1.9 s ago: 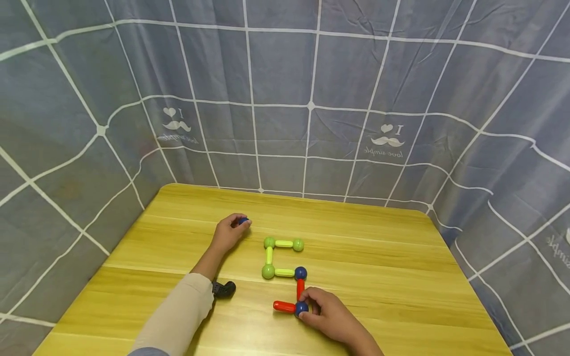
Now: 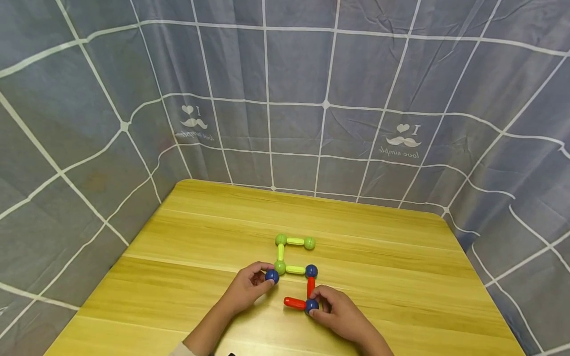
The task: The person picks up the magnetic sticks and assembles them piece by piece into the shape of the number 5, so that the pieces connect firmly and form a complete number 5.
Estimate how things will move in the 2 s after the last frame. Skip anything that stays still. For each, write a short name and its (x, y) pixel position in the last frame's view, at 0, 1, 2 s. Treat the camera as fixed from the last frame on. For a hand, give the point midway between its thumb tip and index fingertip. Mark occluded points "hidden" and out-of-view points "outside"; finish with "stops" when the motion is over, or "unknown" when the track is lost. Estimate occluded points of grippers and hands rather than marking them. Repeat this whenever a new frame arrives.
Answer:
blue magnetic ball: (272, 276) (276, 294) (274, 301)
left hand: (272, 277) (277, 297) (277, 301)

